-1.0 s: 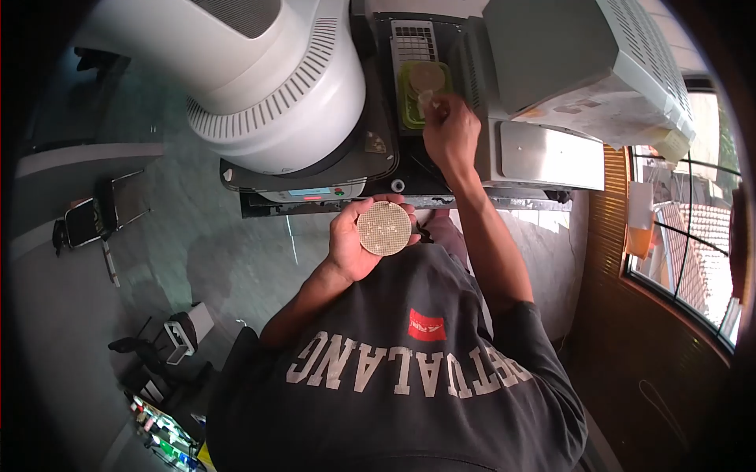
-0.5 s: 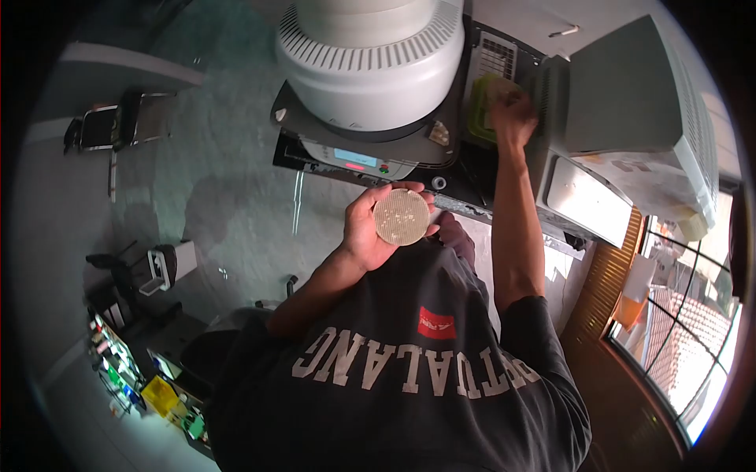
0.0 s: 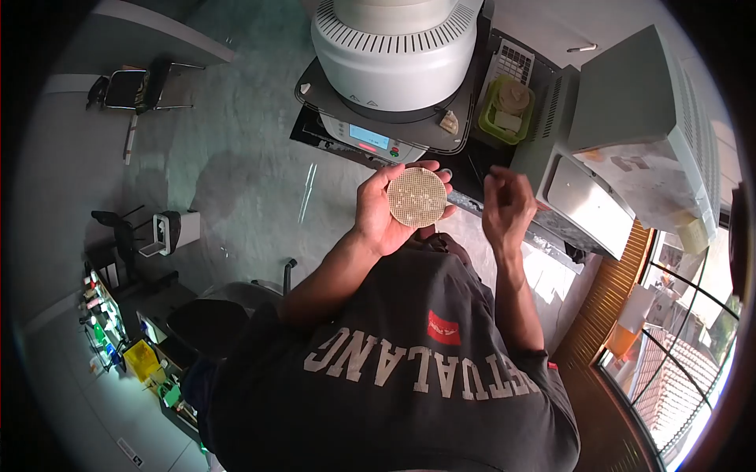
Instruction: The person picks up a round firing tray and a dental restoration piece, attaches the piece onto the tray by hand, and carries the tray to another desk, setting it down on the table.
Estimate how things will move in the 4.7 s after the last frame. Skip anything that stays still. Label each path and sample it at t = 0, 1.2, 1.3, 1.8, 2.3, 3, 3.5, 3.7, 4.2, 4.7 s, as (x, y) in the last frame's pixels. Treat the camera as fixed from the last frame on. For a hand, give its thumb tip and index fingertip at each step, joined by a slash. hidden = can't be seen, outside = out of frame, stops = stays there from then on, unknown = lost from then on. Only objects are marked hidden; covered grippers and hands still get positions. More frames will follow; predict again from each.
round beige honeycomb firing tray: (417, 197) (177, 216) (164, 218) (123, 211) (100, 213) (83, 213) (82, 242) (85, 252) (88, 284) (97, 301)
left hand: (397, 163)/(433, 163) (164, 206)/(173, 189) (154, 210)/(160, 194) (117, 213)/(121, 198) (97, 219)/(97, 208) (82, 218)/(82, 209) (82, 249)/(82, 244) (86, 259)/(85, 255) (92, 289)/(90, 285) (100, 305)/(101, 300)
right hand: (492, 178)/(496, 172) (227, 209)/(221, 205) (208, 207)/(202, 204) (149, 176)/(151, 173) (97, 194)/(97, 193) (86, 203)/(86, 203) (76, 236)/(75, 238) (79, 249)/(76, 255) (87, 280)/(85, 287) (97, 298)/(96, 304)

